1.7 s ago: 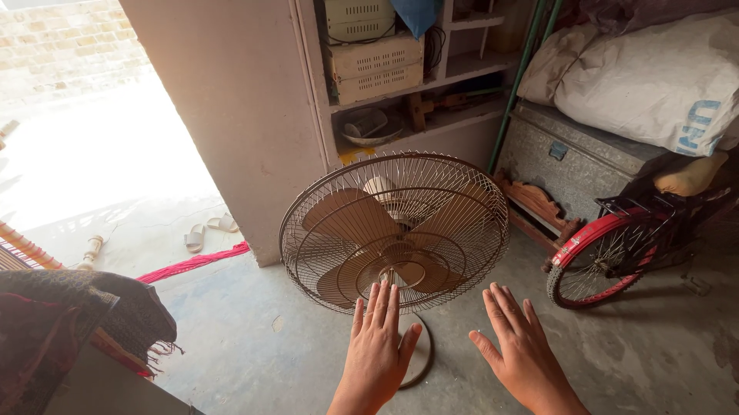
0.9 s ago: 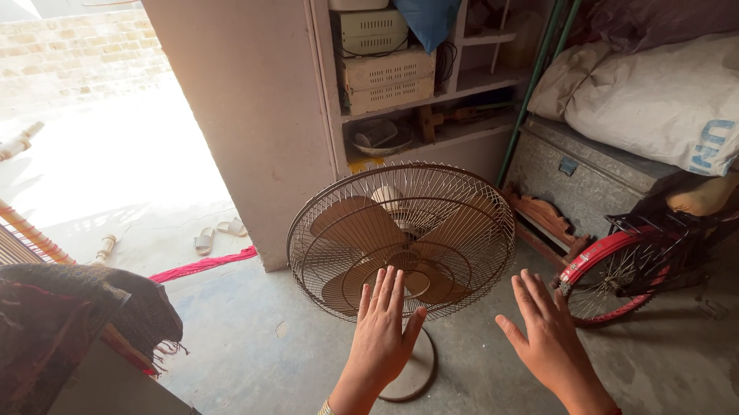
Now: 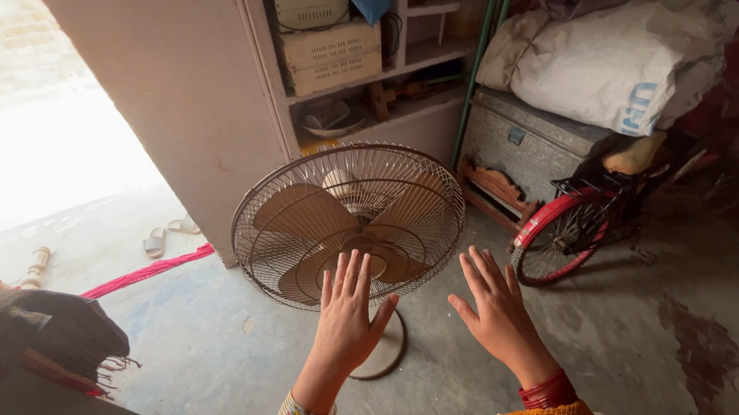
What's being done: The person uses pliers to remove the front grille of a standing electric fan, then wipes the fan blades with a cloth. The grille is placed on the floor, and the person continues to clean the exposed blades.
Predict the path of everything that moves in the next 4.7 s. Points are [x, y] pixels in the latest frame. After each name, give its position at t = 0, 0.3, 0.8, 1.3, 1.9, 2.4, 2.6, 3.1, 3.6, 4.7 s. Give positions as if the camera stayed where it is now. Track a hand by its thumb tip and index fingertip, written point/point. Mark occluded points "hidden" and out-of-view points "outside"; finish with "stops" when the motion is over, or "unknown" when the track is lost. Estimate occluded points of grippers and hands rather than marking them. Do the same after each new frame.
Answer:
dark maroon patterned shawl: [55, 334] [55, 334] [55, 334] [55, 334] [55, 334] [55, 334] [55, 334] [55, 334] outside [68, 342]
left hand: [395, 297]/[362, 256] [400, 296]/[364, 253] [382, 290]/[357, 252] [354, 288]/[335, 260] [278, 271]/[277, 250] [109, 310]/[102, 291] outside outside outside outside
right hand: [450, 300]/[465, 256] [448, 300]/[460, 257] [429, 296]/[436, 253] [404, 287]/[405, 248] [294, 298]/[285, 259] [161, 335]/[144, 304] [70, 388]/[50, 365] outside outside outside

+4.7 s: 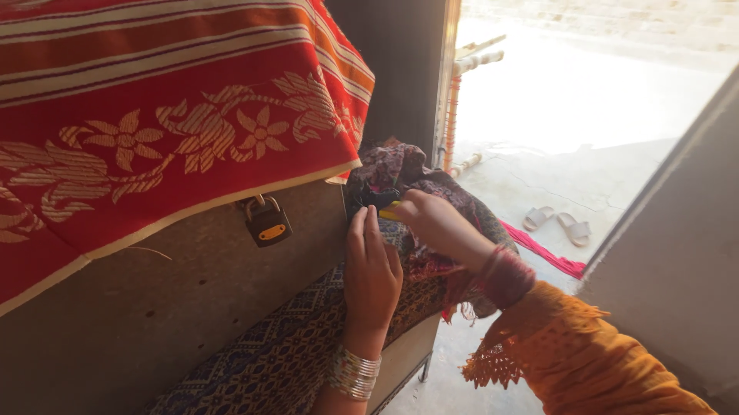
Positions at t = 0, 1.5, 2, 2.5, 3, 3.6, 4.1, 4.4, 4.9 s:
yellow-handled pliers: [390, 210] outside hidden hidden hidden hidden hidden hidden hidden
left hand: [382, 241]/[369, 209] outside unknown
right hand: [401, 219]/[391, 212] outside unknown

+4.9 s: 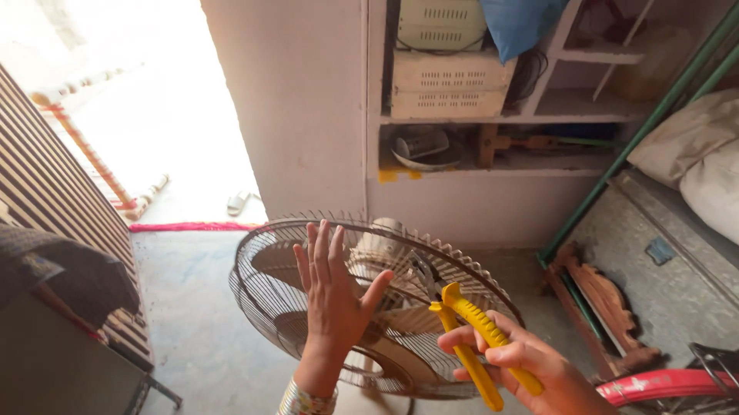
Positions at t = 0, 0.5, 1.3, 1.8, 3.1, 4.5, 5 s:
yellow-handled pliers: [454, 314] [414, 300] [402, 314] [407, 309] [380, 311] [396, 372] outside
pedestal fan with wire grille: [372, 307] [353, 304] [333, 301] [329, 301] [329, 302] [336, 303] [327, 306]
left hand: [391, 273]/[337, 228] [355, 278]/[322, 217] [348, 286]/[318, 224] [348, 292]/[318, 229] [349, 291]/[319, 230] [349, 292]/[317, 231] [404, 298]/[400, 266]
right hand: [500, 352]/[461, 315] [440, 338]/[426, 310] [401, 321]/[390, 324] [396, 331]/[400, 333] [367, 295]/[374, 319] outside/[413, 364] outside

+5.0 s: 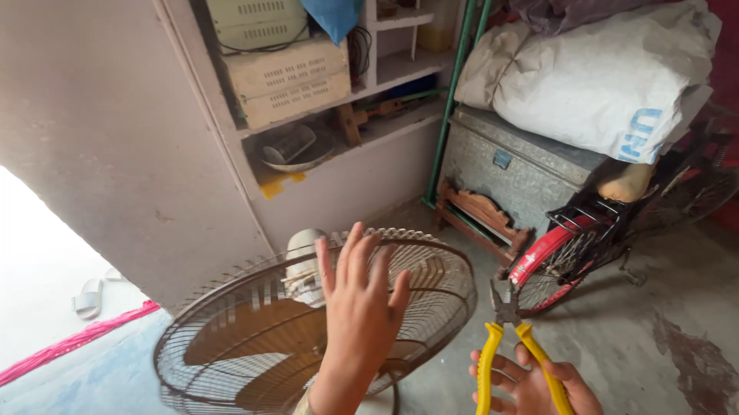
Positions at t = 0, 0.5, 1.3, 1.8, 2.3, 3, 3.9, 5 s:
yellow-handled pliers: [510, 340] [540, 324] [513, 286] [507, 281] [510, 281] [511, 278] [506, 274] [471, 296]
pedestal fan with wire grille: [314, 326] [349, 316] [369, 301] [363, 302] [360, 302] [356, 303] stops
left hand: [404, 269]/[385, 244] [458, 255]/[425, 236] [446, 238]/[411, 225] [445, 237]/[412, 223] [438, 239]/[412, 225] [441, 240]/[413, 225] [438, 242]/[411, 223] [426, 258]/[404, 234]
right hand: [553, 366]/[526, 361] [550, 336]/[528, 325] [526, 286]/[505, 288] [522, 279]/[511, 286] [509, 276]/[499, 282] [520, 268]/[508, 276] [512, 280]/[501, 280] [480, 300]/[464, 300]

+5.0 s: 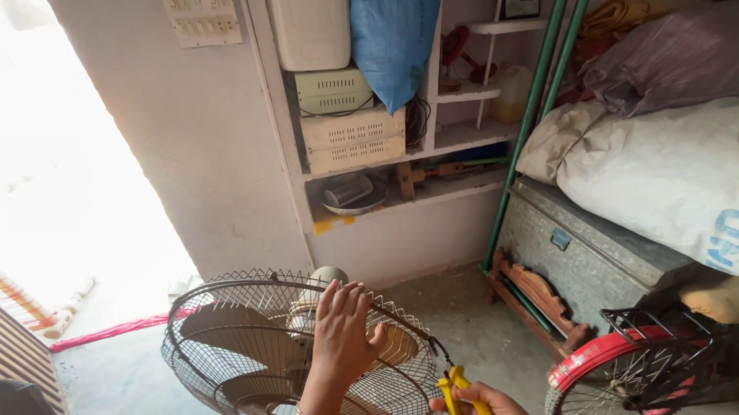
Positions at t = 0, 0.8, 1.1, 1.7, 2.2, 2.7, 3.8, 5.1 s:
yellow-handled pliers: [455, 382] [448, 414] outside outside outside outside outside outside
pedestal fan with wire grille: [300, 352] [289, 355] [285, 362] [291, 354] [293, 356] [291, 360] [288, 353] [294, 361]
left hand: [381, 323]/[365, 295] [372, 338]/[359, 308] [376, 342]/[363, 311] [380, 338]/[368, 305] [382, 339]/[369, 308] [380, 340]/[368, 309] [378, 335]/[365, 304] [385, 327]/[364, 317]
right hand: [462, 388]/[447, 384] [461, 403]/outside outside outside outside outside outside outside

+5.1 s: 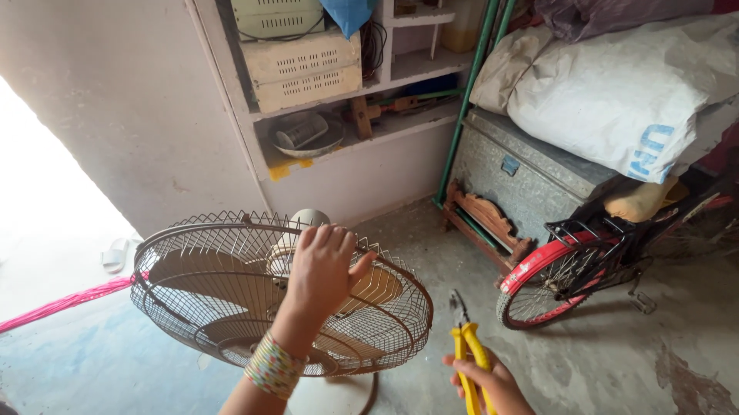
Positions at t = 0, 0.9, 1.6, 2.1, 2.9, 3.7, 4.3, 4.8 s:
yellow-handled pliers: [468, 344] [474, 322] [438, 325] [450, 314] [417, 325] [444, 334] [435, 329] [429, 311]
pedestal fan with wire grille: [281, 297] [279, 296] [276, 296] [275, 288] [266, 295] [271, 296] [265, 297] [261, 294]
left hand: [371, 250]/[348, 245] [370, 242]/[354, 246] [369, 238]/[355, 243] [367, 238]/[354, 242] [364, 238]/[351, 242] [368, 238]/[355, 243] [363, 234]/[351, 242] [370, 240]/[359, 243]
right hand: [460, 361]/[461, 346] [475, 321]/[456, 315] [445, 326]/[421, 318] [448, 318]/[433, 314] [417, 336]/[398, 327] [434, 327]/[423, 324] [429, 344]/[418, 335] [420, 340]/[407, 322]

